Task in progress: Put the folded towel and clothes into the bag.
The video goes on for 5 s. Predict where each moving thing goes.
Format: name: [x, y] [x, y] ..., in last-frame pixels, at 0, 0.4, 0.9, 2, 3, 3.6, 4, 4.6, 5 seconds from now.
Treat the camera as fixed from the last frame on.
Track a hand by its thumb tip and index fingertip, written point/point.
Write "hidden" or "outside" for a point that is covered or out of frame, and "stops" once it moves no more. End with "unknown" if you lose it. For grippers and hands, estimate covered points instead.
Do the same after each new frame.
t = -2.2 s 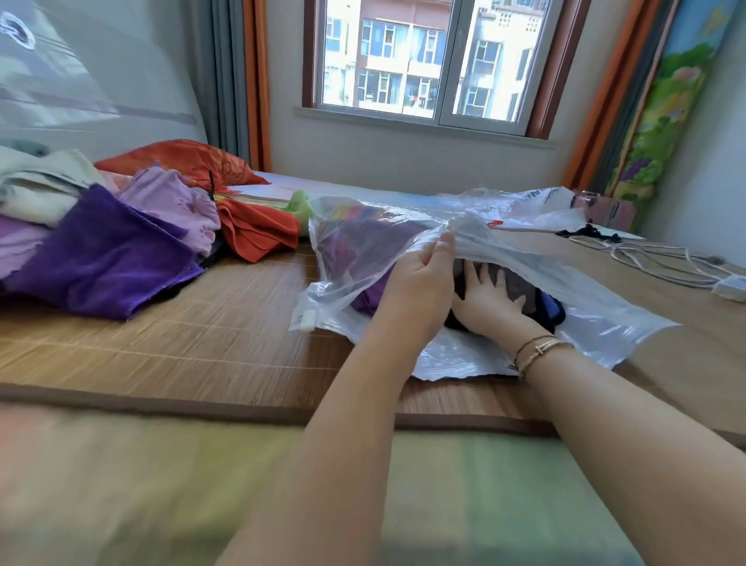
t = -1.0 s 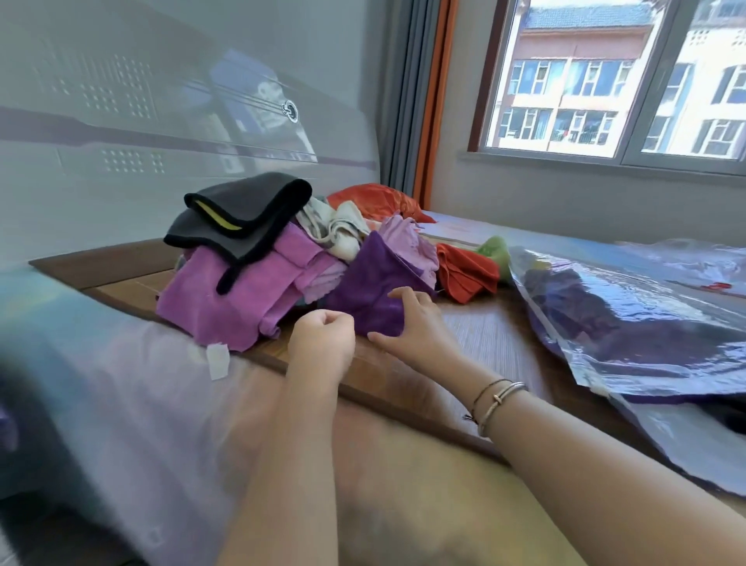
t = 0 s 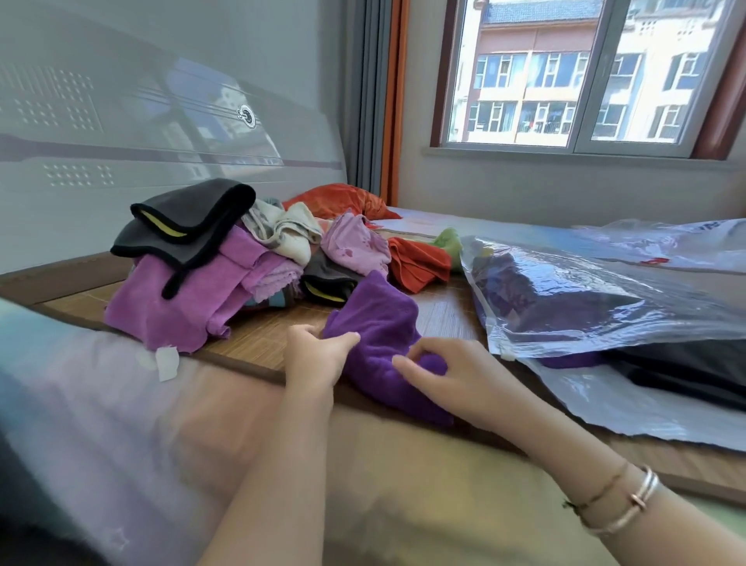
clear plastic storage bag: [612, 315] [612, 315] [612, 315] [612, 315] [650, 303] [658, 302] [651, 306] [586, 302] [586, 302]
dark purple towel: [382, 344] [387, 347] [398, 361] [681, 439] [563, 331] [553, 292] [540, 311] [542, 301] [542, 301]
left hand: [366, 331]/[319, 324] [367, 350]/[321, 311] [373, 295]/[387, 248] [672, 367]/[680, 372] [575, 335]/[645, 263] [550, 326]/[601, 255] [532, 334]/[584, 274] [334, 328]/[367, 297] [236, 321]/[254, 287]
right hand: [395, 360]/[405, 369] [404, 345]/[408, 319] [419, 342]/[419, 305] outside [591, 377]/[617, 325] [511, 333]/[518, 299] [541, 361]/[527, 323] [401, 303]/[406, 303] [326, 280]/[332, 258]

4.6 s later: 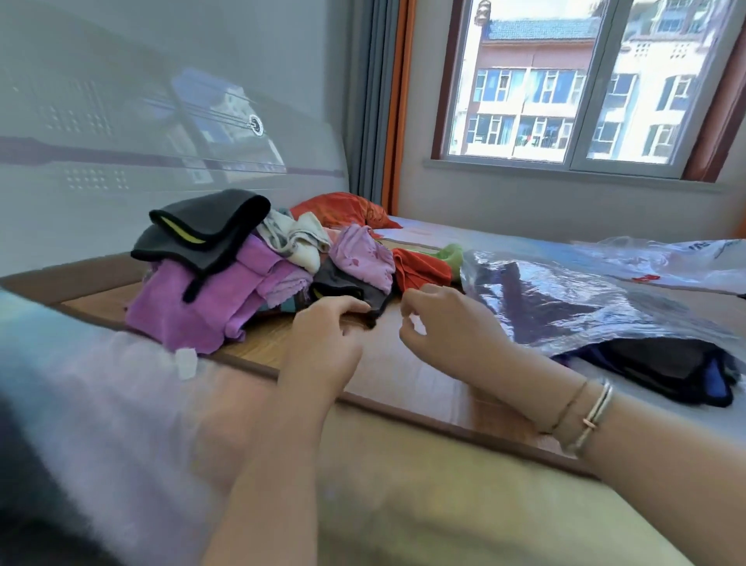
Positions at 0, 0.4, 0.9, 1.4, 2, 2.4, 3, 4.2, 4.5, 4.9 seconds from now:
clear plastic storage bag: [594, 313] [594, 313] [594, 313] [594, 313] [594, 313] [594, 313] [654, 325] [584, 319] stops
pink paw-print towel: [362, 256] [362, 256] [357, 252] [356, 287] [575, 451] [605, 428] [570, 378] [569, 358] stops
gray towel with black trim and yellow lining: [344, 287] [344, 287] [344, 287] [344, 287] [344, 287] [344, 287] [344, 287] [344, 287] [344, 287] [349, 271]
left hand: [341, 334]/[372, 306] [248, 324]/[265, 293] [295, 323]/[312, 297] [345, 290]/[331, 276] [566, 400]/[553, 360] [614, 375]/[581, 360] [542, 340]/[576, 290] [460, 353]/[509, 335] [331, 339]/[367, 310] [272, 349]/[302, 326]
right hand: [404, 312]/[408, 312] [330, 288]/[336, 267] [345, 286]/[351, 275] [374, 251]/[374, 269] [597, 410]/[569, 360] [653, 437]/[619, 396] [596, 337]/[580, 336] [539, 389]/[527, 388] [379, 336]/[374, 326] [348, 313]/[354, 284]

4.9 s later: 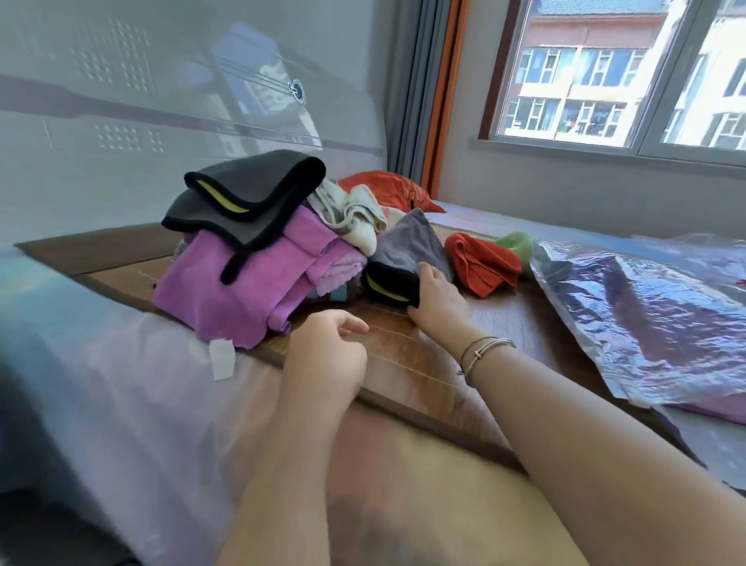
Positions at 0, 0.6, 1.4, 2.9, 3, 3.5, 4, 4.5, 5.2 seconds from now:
clear plastic storage bag: [647, 327] [647, 327] [647, 327] [739, 330] [737, 329] [727, 326] [739, 334] [738, 330] [727, 334]
gray towel with black trim and yellow lining: [408, 257] [439, 329] [607, 410] [741, 393] outside outside [724, 405] outside outside
left hand: [333, 351]/[369, 323] [402, 323]/[367, 305] [611, 345]/[605, 319] [739, 381]/outside [731, 385]/outside [734, 401]/outside [719, 401]/outside [724, 390]/outside [694, 405]/outside
right hand: [411, 307]/[419, 272] [464, 373]/[464, 359] [630, 385]/[640, 370] outside outside outside/[737, 387] [736, 409]/[729, 380] [658, 418]/[639, 371] [640, 397]/[635, 351]

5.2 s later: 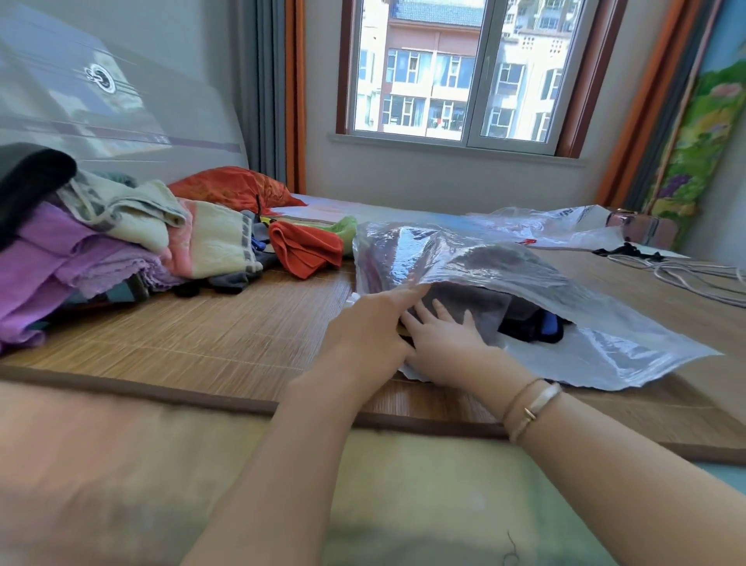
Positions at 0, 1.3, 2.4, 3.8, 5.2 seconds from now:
clear plastic storage bag: [507, 280] [475, 275] stops
gray towel with black trim and yellow lining: [466, 309] hidden [539, 306] stops
cream and pink towel: [173, 228] [168, 224] [221, 335] [266, 325] [356, 421]
left hand: [389, 331]/[434, 274] outside/[46, 298] [249, 397]/[258, 305] [187, 281]/[136, 265] [256, 286]/[272, 310]
right hand: [392, 336]/[397, 301] [125, 253]/[124, 254] [276, 376]/[275, 369] [318, 305]/[308, 330] [392, 357]/[378, 326]

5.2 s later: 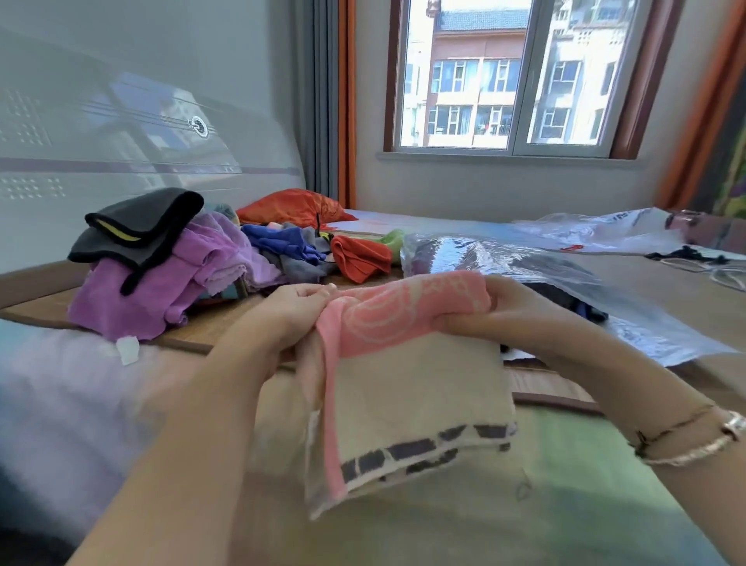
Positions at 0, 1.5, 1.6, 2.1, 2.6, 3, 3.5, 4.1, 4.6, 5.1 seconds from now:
clear plastic storage bag: [536, 274] [551, 275] [549, 274] [542, 279] [535, 279] [522, 276] [517, 282] [339, 262] stops
cream and pink towel: [408, 379] [488, 341] [490, 345] [479, 330] [474, 308] [462, 294] [482, 305] [463, 297] stops
gray towel with black trim and yellow lining: [138, 229] [138, 229] [138, 229] [138, 229] [138, 229] [138, 229] [138, 229] [138, 229] [151, 230] [204, 232]
left hand: [341, 281]/[349, 299] [457, 299]/[462, 260] [452, 302]/[464, 260] [452, 300]/[476, 274] [443, 299]/[480, 272] [429, 306]/[457, 287] [406, 319]/[441, 301] [153, 322]/[172, 291] [136, 326]/[144, 288] [154, 297]/[157, 262]
right hand: [432, 323]/[423, 305] [518, 299]/[534, 303] [526, 309]/[558, 303] [467, 360]/[463, 321] [444, 330]/[445, 295] [440, 301]/[451, 293] [439, 337]/[434, 319] [240, 305]/[244, 266] [165, 211]/[172, 205] [230, 176]/[222, 194]

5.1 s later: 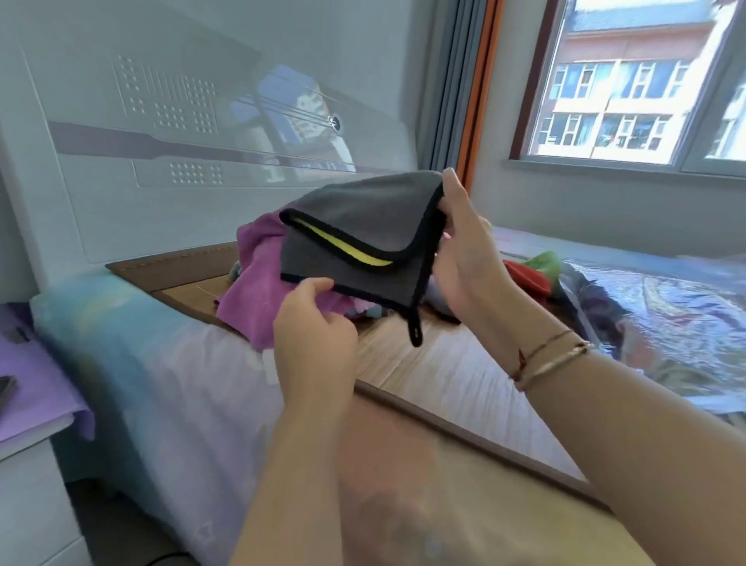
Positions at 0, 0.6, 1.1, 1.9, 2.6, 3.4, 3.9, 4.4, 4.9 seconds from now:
clear plastic storage bag: [664, 333] [664, 333] [664, 333] [664, 333] outside outside outside outside outside
gray towel with black trim and yellow lining: [367, 239] [721, 426] outside outside outside outside outside outside outside
left hand: [319, 317]/[325, 273] [621, 359]/[670, 427] outside outside outside outside outside outside [621, 391]/[680, 392]
right hand: [437, 175]/[414, 197] outside outside outside outside outside outside outside outside

